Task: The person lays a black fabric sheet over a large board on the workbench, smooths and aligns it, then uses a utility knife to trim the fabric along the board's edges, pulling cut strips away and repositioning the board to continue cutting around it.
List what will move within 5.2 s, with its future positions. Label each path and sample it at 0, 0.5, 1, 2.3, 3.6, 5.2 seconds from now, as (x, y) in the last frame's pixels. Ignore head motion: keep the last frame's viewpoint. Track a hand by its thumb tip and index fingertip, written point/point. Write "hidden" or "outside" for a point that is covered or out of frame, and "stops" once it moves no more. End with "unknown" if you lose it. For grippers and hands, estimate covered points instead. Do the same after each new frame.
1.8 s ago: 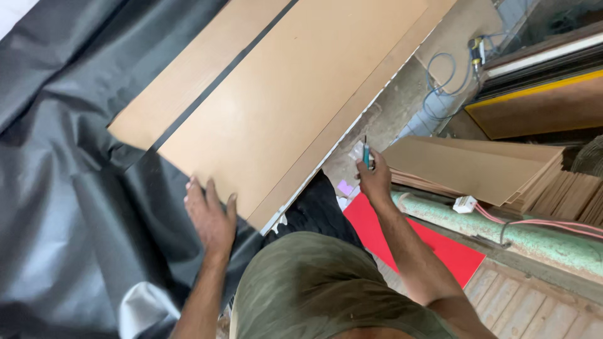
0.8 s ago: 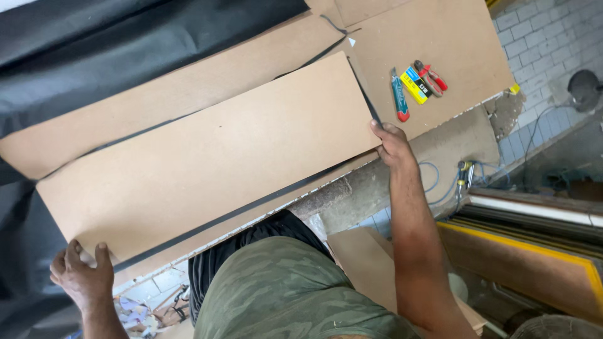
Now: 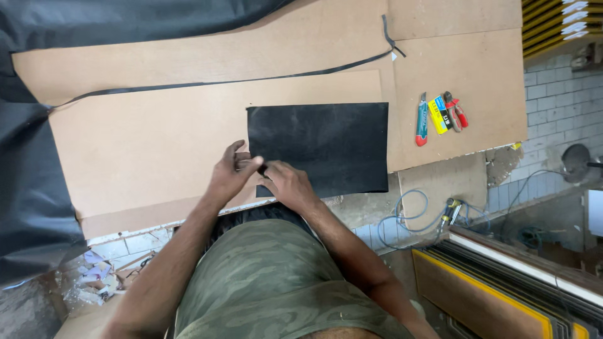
rectangular tan template board: (217, 143) (217, 143) (217, 143) (217, 143) (261, 120) hidden
large black fabric sheet on a roll: (33, 132) (33, 132) (33, 132) (33, 132) (33, 132) (195, 120)
rectangular black fabric piece: (320, 149) (323, 145) (186, 182) hidden hidden hidden
left hand: (257, 162)/(239, 144) (269, 158)/(252, 135) (105, 175)/(124, 119) outside (93, 162)/(57, 158) (404, 177)/(411, 172)
right hand: (257, 181)/(266, 172) (380, 155)/(387, 160) (185, 124)/(195, 129) (144, 154)/(154, 137) (425, 109)/(412, 120) unknown

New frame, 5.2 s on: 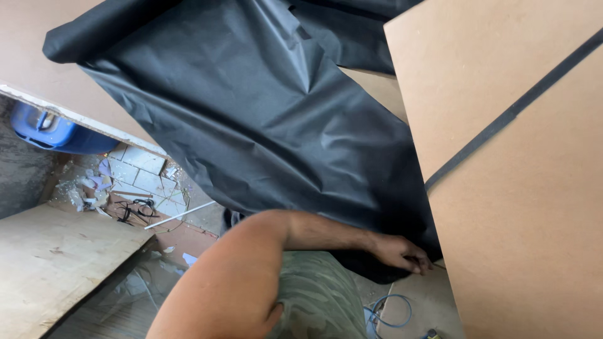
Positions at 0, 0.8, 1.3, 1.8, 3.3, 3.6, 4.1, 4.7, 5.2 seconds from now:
rectangular tan template board: hidden (295, 148) (259, 105) (248, 77) (280, 46) (262, 73) (265, 80) (264, 78) (269, 81)
large black fabric sheet on a roll: (273, 113) (268, 32) (249, 23) (229, 14) (287, 17) stops
long thin black fabric strip: (509, 115) (509, 115) (509, 115) (509, 115) (509, 115) (289, 167) (378, 242) (389, 167) (453, 173)
left hand: (418, 271)/(427, 270) outside unknown

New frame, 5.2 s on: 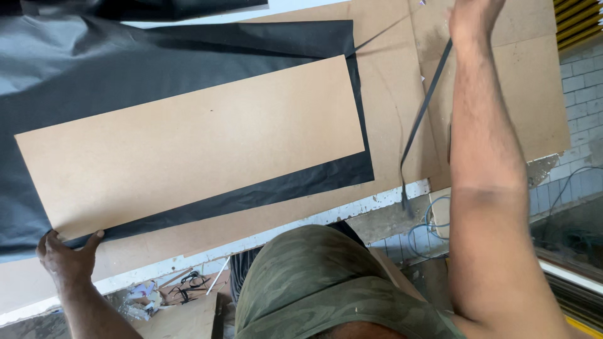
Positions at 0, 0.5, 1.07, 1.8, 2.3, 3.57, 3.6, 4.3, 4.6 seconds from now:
rectangular tan template board: (203, 143) (201, 144) (204, 148) (210, 163) (211, 161) (252, 152) (252, 152) (209, 162) (205, 166)
left hand: (107, 224)/(49, 227) (113, 226)/(69, 224) (112, 230)/(61, 227) (111, 241)/(62, 236) (108, 244)/(64, 238) (104, 244)/(61, 233) (104, 244)/(61, 233) (105, 246)/(62, 242) (108, 235)/(66, 227)
right hand: outside outside (374, 159)/(375, 151) (371, 188)/(375, 178) (373, 186)/(377, 178) (372, 188)/(372, 182) (372, 189)/(372, 183) (375, 187)/(378, 178) (379, 183)/(382, 179)

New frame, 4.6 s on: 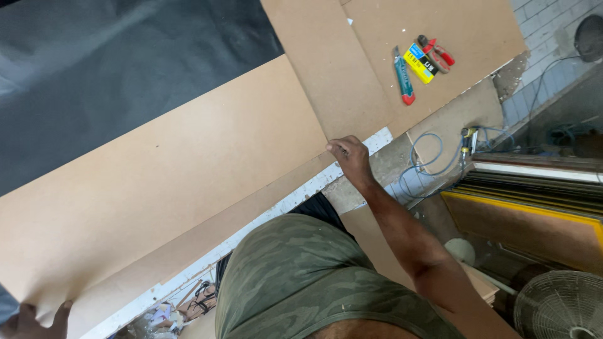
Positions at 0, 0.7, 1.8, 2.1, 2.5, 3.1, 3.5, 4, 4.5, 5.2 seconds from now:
teal and red utility knife: (403, 76) (296, 77) outside outside (125, 127) (160, 110) (297, 42) (319, 51) (321, 170) (199, 285)
left hand: (73, 284)/(24, 290) (81, 232)/(25, 251) (41, 248)/(12, 226) (47, 241)/(17, 226) (80, 216)/(4, 221) (213, 154)/(178, 139) (239, 150)/(181, 136) (237, 149)/(175, 134) (215, 168)/(172, 146) (10, 262)/(35, 220)
right hand: (329, 147)/(332, 142) (289, 68)/(289, 68) outside outside (127, 131)/(110, 133) (162, 114)/(147, 115) (295, 46)/(277, 49) (314, 60)/(309, 42) (312, 173)/(315, 161) (196, 287)/(199, 272)

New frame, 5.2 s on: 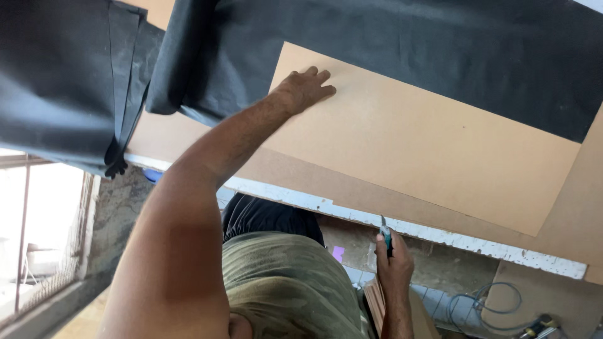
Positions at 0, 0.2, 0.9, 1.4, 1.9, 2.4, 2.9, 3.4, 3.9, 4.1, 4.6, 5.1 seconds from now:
rectangular tan template board: (415, 138) (415, 138) (415, 138) (415, 138) (415, 138) (415, 138) (415, 138) (426, 138) (454, 147) (415, 141) (446, 151) (446, 151)
teal and red utility knife: (386, 238) (345, 217) (285, 72) (286, 72) (265, 124) (245, 172) (397, 237) (591, 222) stops
rectangular black fabric piece: (57, 80) (57, 80) (57, 80) (57, 80) (57, 80) (57, 80) (223, 118) (395, 157) (585, 200) outside hidden hidden
rectangular black fabric piece: hidden hidden hidden hidden hidden hidden hidden hidden (579, 198) outside (503, 190) (503, 187)
left hand: (292, 99)/(329, 89) (294, 99)/(332, 89) (292, 89)/(330, 89) (299, 79)/(332, 80) (293, 94)/(332, 92) (291, 104)/(334, 93) (284, 118)/(289, 97) (271, 128)/(266, 119) (291, 128)/(278, 112) (294, 128)/(278, 107) (436, 163)/(427, 152) (435, 167)/(412, 133)
right hand: (380, 237)/(385, 228) (335, 213)/(342, 205) (269, 60)/(286, 50) (270, 56)/(286, 46) (245, 103)/(254, 107) (236, 166)/(251, 152) (397, 231)/(410, 235) (530, 214)/(556, 217) (570, 223)/(563, 229) outside (441, 199)/(458, 189) (591, 221)/(594, 227)

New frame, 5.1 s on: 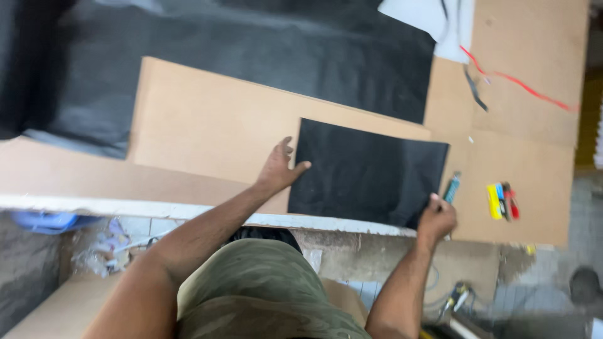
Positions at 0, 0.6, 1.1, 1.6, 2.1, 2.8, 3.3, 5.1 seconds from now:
rectangular tan template board: (269, 137) (269, 137) (269, 137) (269, 137) (294, 132) (330, 33) (301, 48) (310, 54)
large black fabric sheet on a roll: (217, 42) (217, 42) (217, 42) (217, 42) (217, 42) (217, 42) outside hidden
rectangular black fabric piece: (367, 174) (151, 132) outside outside hidden hidden hidden hidden
left hand: (309, 165)/(286, 137) (99, 110)/(72, 67) outside outside (171, 133)/(146, 117) (142, 45)/(120, 49) (114, 127)/(79, 133) unknown
right hand: (434, 190)/(438, 195) (86, 178)/(97, 154) (80, 169)/(100, 150) (250, 170)/(268, 168) (403, 171)/(418, 175) (424, 105)/(427, 101) (418, 114)/(420, 117) (423, 122)/(423, 121)

